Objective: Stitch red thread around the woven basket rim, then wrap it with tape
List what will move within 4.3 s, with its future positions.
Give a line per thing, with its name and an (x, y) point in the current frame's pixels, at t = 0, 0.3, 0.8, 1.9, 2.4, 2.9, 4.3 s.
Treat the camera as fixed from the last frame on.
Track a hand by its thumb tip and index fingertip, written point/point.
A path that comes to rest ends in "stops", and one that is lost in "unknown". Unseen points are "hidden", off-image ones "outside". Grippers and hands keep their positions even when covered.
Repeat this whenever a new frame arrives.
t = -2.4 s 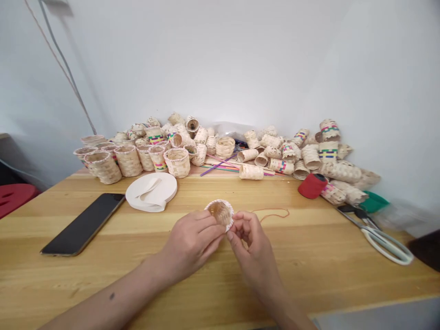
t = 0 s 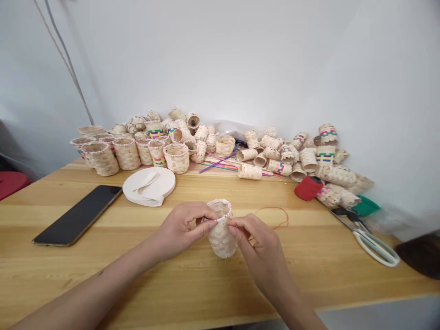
small woven basket: (222, 230) (222, 230) (218, 211) (209, 202) (182, 195) (216, 221) (212, 209)
red thread with needle: (276, 215) (277, 215) (273, 216) (238, 218) (253, 219) (261, 219) (266, 211)
left hand: (216, 221)/(220, 225) (217, 223)/(221, 226) (217, 230)/(222, 230) (213, 220)/(215, 221) (183, 188)/(188, 190) (209, 210)/(212, 209) (212, 219)/(218, 220)
right hand: (233, 228)/(226, 229) (233, 229)/(227, 232) (230, 228)/(226, 236) (289, 196)/(267, 202) unknown

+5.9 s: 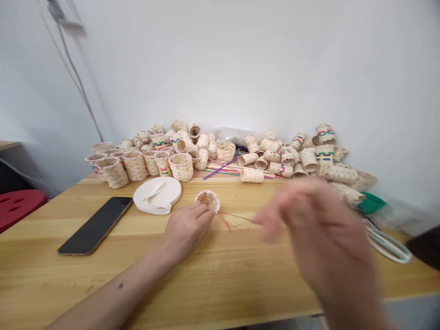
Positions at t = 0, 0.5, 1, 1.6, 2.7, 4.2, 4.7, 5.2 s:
small woven basket: (208, 203) (199, 206) (222, 230) (223, 230) (219, 207) (213, 207) (198, 203) (222, 226)
red thread with needle: (230, 218) (250, 223) (262, 226) (264, 209) (265, 207) (240, 217) (261, 221) (273, 224)
left hand: (214, 217)/(213, 221) (197, 202)/(202, 204) (216, 221)/(224, 221) (216, 223)/(223, 224) (216, 227)/(226, 224) (218, 224)/(221, 226) (200, 202)/(203, 205) (214, 214)/(218, 216)

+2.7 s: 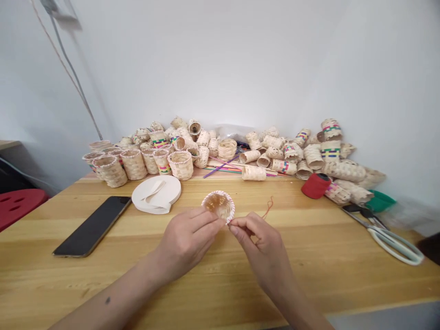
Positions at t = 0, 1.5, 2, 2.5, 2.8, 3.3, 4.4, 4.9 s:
small woven basket: (219, 207) (213, 207) (197, 202) (222, 226) (224, 233) (221, 242) (219, 245) (219, 253)
red thread with needle: (268, 207) (241, 220) (265, 223) (277, 225) (271, 220) (290, 223) (284, 216) (282, 215)
left hand: (216, 229)/(227, 225) (218, 225)/(221, 227) (200, 201)/(203, 205) (213, 215)/(219, 216) (216, 221)/(225, 221) (219, 225)/(220, 230) (221, 227)/(219, 237) (221, 231)/(221, 239)
right hand: (235, 226)/(228, 231) (291, 191)/(277, 195) unknown

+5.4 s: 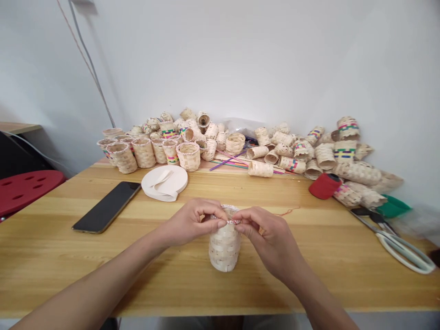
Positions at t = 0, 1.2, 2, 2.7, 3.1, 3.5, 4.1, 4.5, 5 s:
small woven basket: (224, 241) (226, 241) (231, 236) (229, 240) (229, 240) (229, 242) (224, 246) (230, 246) (235, 240)
red thread with needle: (287, 212) (283, 212) (273, 198) (272, 198) (273, 197) (272, 197) (268, 200) stops
left hand: (227, 224)/(228, 231) (227, 229)/(227, 233) (225, 231)/(232, 216) (225, 229)/(236, 208) (225, 230)/(238, 206) (225, 232)/(236, 211) (226, 233)/(229, 236) (228, 230)/(237, 236) (224, 224)/(228, 231)
right hand: (239, 225)/(233, 225) (237, 222)/(240, 228) (251, 223)/(247, 227) (248, 227)/(244, 234) (245, 226)/(241, 228) (236, 228)/(234, 227) (230, 233)/(232, 237) (234, 233)/(234, 239) (236, 231)/(236, 239)

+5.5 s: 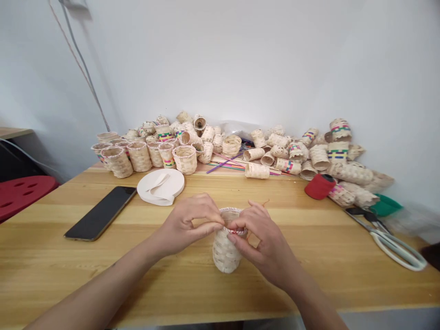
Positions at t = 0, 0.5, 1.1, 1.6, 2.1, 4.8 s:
small woven basket: (227, 243) (229, 233) (222, 222) (228, 212) (229, 214) (238, 199)
red thread with needle: (265, 204) (222, 222) (257, 196) (209, 189) (211, 199) (171, 235)
left hand: (223, 227)/(225, 230) (222, 224)/(221, 228) (214, 210)/(212, 218) (192, 179)/(191, 183) (191, 171)/(184, 180) (157, 178)/(154, 178)
right hand: (231, 234)/(232, 237) (227, 221)/(229, 226) (226, 217)/(227, 222) (232, 213)/(231, 214) (232, 213)/(231, 214) (245, 196)/(241, 198)

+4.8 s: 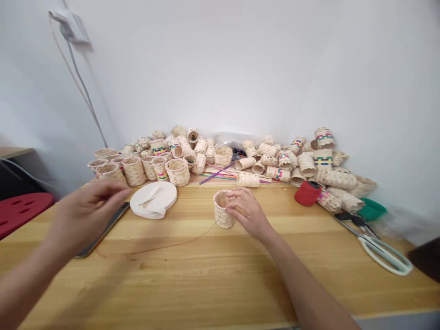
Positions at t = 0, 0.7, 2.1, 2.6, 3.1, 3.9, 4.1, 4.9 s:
small woven basket: (223, 210) (228, 209) hidden (232, 227) (235, 221) (239, 221) (236, 226) (236, 222)
red thread with needle: (155, 248) (203, 232) hidden (153, 251) (156, 249) stops
white-handled scissors: (375, 248) (375, 248) (375, 248) (357, 255) (276, 285) (257, 262) (255, 260) (278, 240)
left hand: (144, 195)/(141, 194) (199, 206)/(202, 206) unknown
right hand: (229, 207)/(226, 209) (239, 198)/(230, 194) (401, 255)/(389, 242) (368, 265)/(354, 243) (290, 301)/(257, 273) (253, 262)/(240, 252) (251, 258)/(239, 250) (275, 241)/(262, 223)

